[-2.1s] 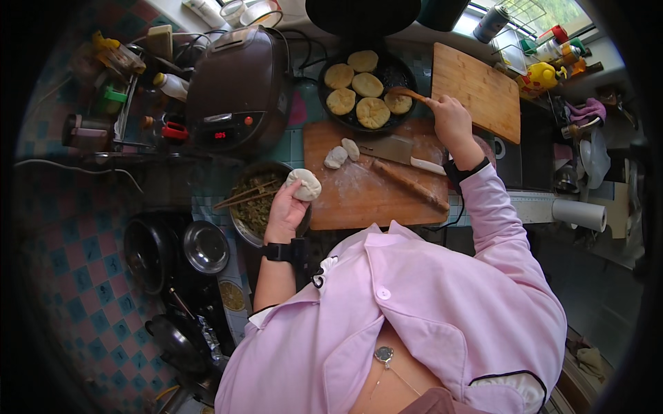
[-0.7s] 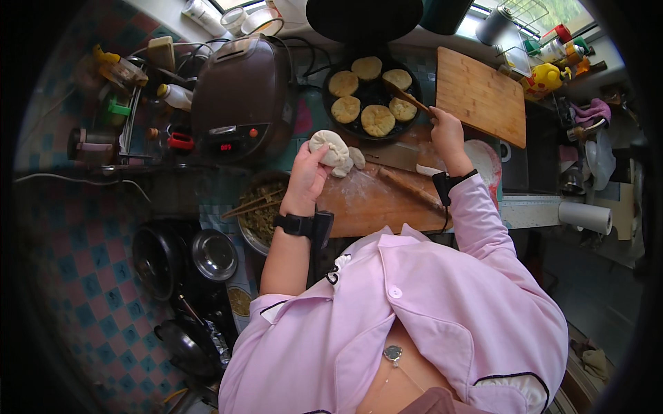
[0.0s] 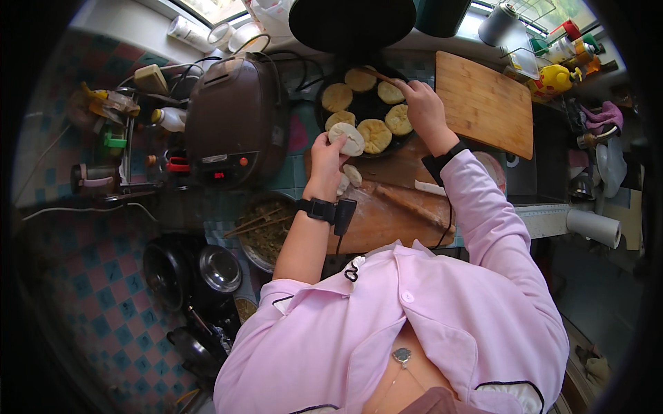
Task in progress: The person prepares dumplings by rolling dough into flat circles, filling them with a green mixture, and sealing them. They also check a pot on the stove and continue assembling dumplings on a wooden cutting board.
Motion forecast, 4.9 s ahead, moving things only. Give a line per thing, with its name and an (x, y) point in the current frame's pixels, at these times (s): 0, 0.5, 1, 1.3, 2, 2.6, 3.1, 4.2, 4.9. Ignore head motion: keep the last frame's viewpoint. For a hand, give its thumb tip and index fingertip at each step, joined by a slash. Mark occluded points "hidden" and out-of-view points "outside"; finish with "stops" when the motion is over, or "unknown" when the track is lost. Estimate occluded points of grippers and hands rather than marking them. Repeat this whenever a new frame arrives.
wooden spatula: (385, 78) (382, 83) (380, 101) (389, 97) (391, 111) (396, 126) (426, 137) (426, 134) (467, 114)
raw stuffed dough bun: (347, 139) (323, 158) (332, 149) (349, 124) (366, 105) (366, 105) (366, 105) hidden hidden
green electric griddle lid: (352, 21) (352, 21) (352, 21) (352, 21) (352, 21) (352, 21) (354, 14) (365, 102) (367, 108)
left hand: (344, 134)/(341, 130) (321, 155)/(320, 150) (330, 144)/(328, 140) (347, 119)/(344, 116) (326, 132)/(317, 125) (309, 138)/(303, 128) (315, 14)/outside (384, 167)/(369, 134) (327, 215)/(304, 201)
right hand: (413, 98)/(396, 81) (429, 87)/(412, 79) (422, 105)/(413, 98) (424, 114)/(417, 103) (417, 137)/(414, 129) (423, 144)/(417, 140) (449, 162)/(442, 153) (446, 162)/(439, 155) (462, 133)/(458, 132)

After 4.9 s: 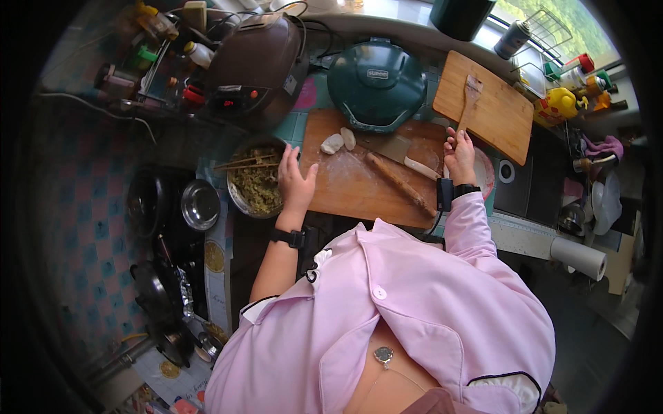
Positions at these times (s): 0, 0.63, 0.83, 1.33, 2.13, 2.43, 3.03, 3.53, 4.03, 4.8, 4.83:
wooden spatula: (467, 107) (461, 120) stops
wooden rolling pin: (400, 184) (396, 177) (393, 177) (371, 193) (373, 189) (370, 196) (373, 198) (386, 215) (383, 207) (383, 205) (383, 202)
piece of white dough: (331, 144) (334, 144) (343, 155) (366, 185) (367, 190) (365, 190) (368, 190) (365, 185) (369, 193) (367, 191) (367, 185)
left hand: (315, 167)/(297, 148) (349, 161)/(344, 140) (361, 198)/(366, 176) (357, 180)/(352, 156) (363, 181)/(358, 153) (355, 197)/(353, 168) (364, 187)/(365, 162) (363, 180)/(361, 172) (368, 187)/(363, 177) (366, 190)/(360, 182) (368, 192)/(362, 183)
right hand: (460, 129)/(457, 128) (413, 188)/(417, 180) (408, 199)/(414, 186) (382, 195)/(387, 181) (382, 183)/(397, 160) (376, 197)/(390, 172) (383, 201)/(391, 177) (394, 216)/(393, 199) (379, 191)/(390, 169) (380, 186)/(392, 166) (377, 179)/(390, 158)

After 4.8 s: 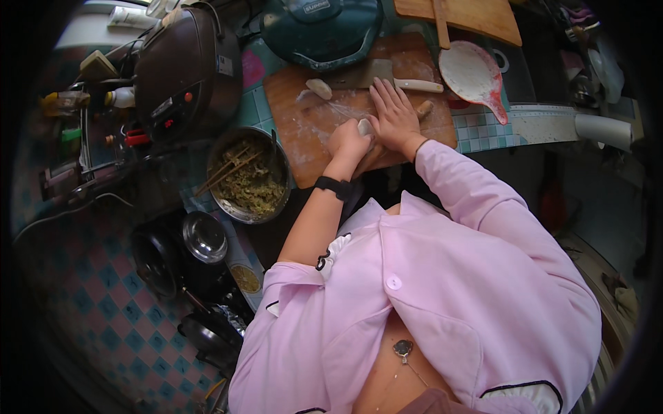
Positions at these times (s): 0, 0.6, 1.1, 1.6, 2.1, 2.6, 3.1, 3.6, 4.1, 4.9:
wooden rolling pin: (392, 140) (390, 135) (392, 136) (392, 137) (394, 143) (394, 145) (397, 148) (403, 153) (401, 152) (367, 114)
left hand: (369, 136)/(358, 130) (367, 132)/(357, 128) (368, 137)/(357, 132) (369, 137)/(358, 133) (367, 139)/(357, 132) (362, 138)/(351, 132) (354, 139)/(342, 135) (361, 147)/(358, 149) (350, 129)/(340, 126) (335, 97)/(311, 78)
right hand: (372, 117)/(376, 89) (362, 107)/(366, 79) (365, 112)/(371, 84) (366, 114)/(370, 87) (375, 123)/(377, 96) (380, 130)/(381, 101) (385, 137)/(389, 109) (396, 150)/(399, 121) (396, 152)/(394, 122) (360, 99)/(367, 80)

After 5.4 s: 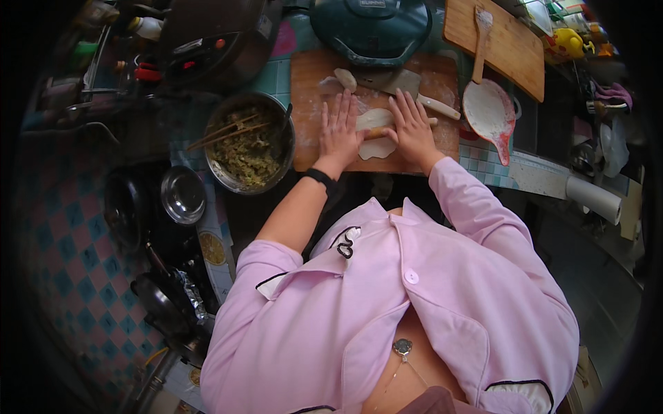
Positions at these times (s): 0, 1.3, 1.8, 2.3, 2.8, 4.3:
wooden rolling pin: (382, 130) (406, 156) (408, 154) (412, 159) (413, 162) (391, 129)
piece of white dough: (376, 134) (380, 140) (301, 100) (316, 99) stops
piece of white dough: (346, 80) (346, 80) (347, 81) hidden hidden (381, 136)
left hand: (368, 129)/(355, 96) (368, 137)/(362, 128) (336, 84)/(336, 66) (369, 135)/(381, 118) (377, 134)/(378, 103) (368, 111)/(358, 84)
right hand: (384, 130)/(393, 98) (427, 166)/(425, 153) (425, 165)/(425, 151) (426, 168)/(424, 155) (430, 172)/(429, 159) (397, 119)/(402, 108)

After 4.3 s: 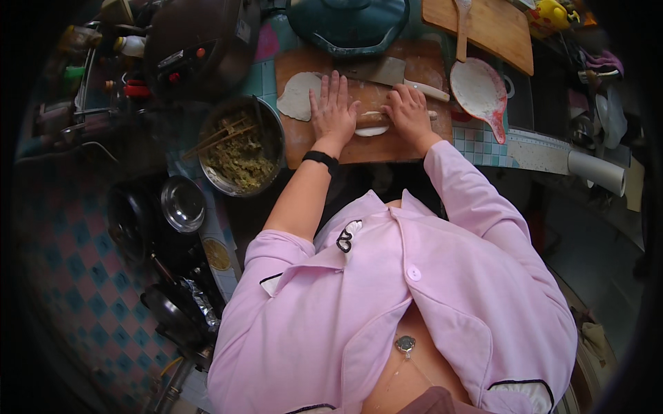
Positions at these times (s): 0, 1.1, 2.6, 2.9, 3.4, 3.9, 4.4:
wooden rolling pin: (381, 118) (388, 143) (395, 153) (403, 151) (399, 150) (395, 127) (393, 132)
piece of white dough: (371, 125) (373, 131) (372, 124) (334, 74) (377, 120) (372, 124) (370, 115)
left hand: (356, 102)/(343, 77) (369, 161)/(361, 127) (364, 112)/(357, 107) (339, 87)/(341, 79) (369, 120)/(369, 109) (374, 116)/(369, 106) (371, 120)/(363, 109)
right hand: (386, 107)/(389, 96) (392, 151)/(397, 119) (413, 156)/(411, 143) (420, 159)/(420, 145) (412, 155)/(411, 139) (375, 101)/(382, 76) (378, 108)/(386, 83)

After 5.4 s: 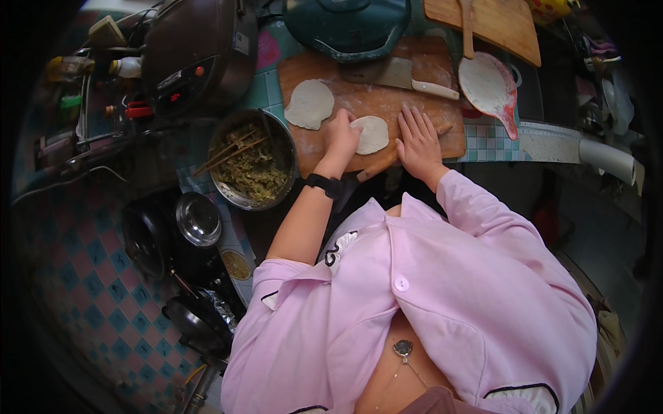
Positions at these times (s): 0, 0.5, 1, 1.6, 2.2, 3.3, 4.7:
wooden rolling pin: (405, 152) (405, 155) (403, 152) (404, 155) (405, 157) (403, 153) (377, 114)
piece of white dough: (369, 135) (366, 130) (369, 134) (370, 139) (355, 137) (373, 134) (377, 127)
left hand: (365, 127)/(355, 120) (360, 127)/(352, 123) (362, 127)/(354, 122) (362, 130)/(355, 126) (349, 136)/(339, 131) (361, 127)/(355, 120) (356, 99)/(333, 72)
right hand: (395, 134)/(398, 107) (397, 142)/(401, 115) (392, 136)/(398, 108) (397, 145)/(403, 117) (400, 147)/(405, 120) (397, 149)/(402, 116) (376, 99)/(381, 67)

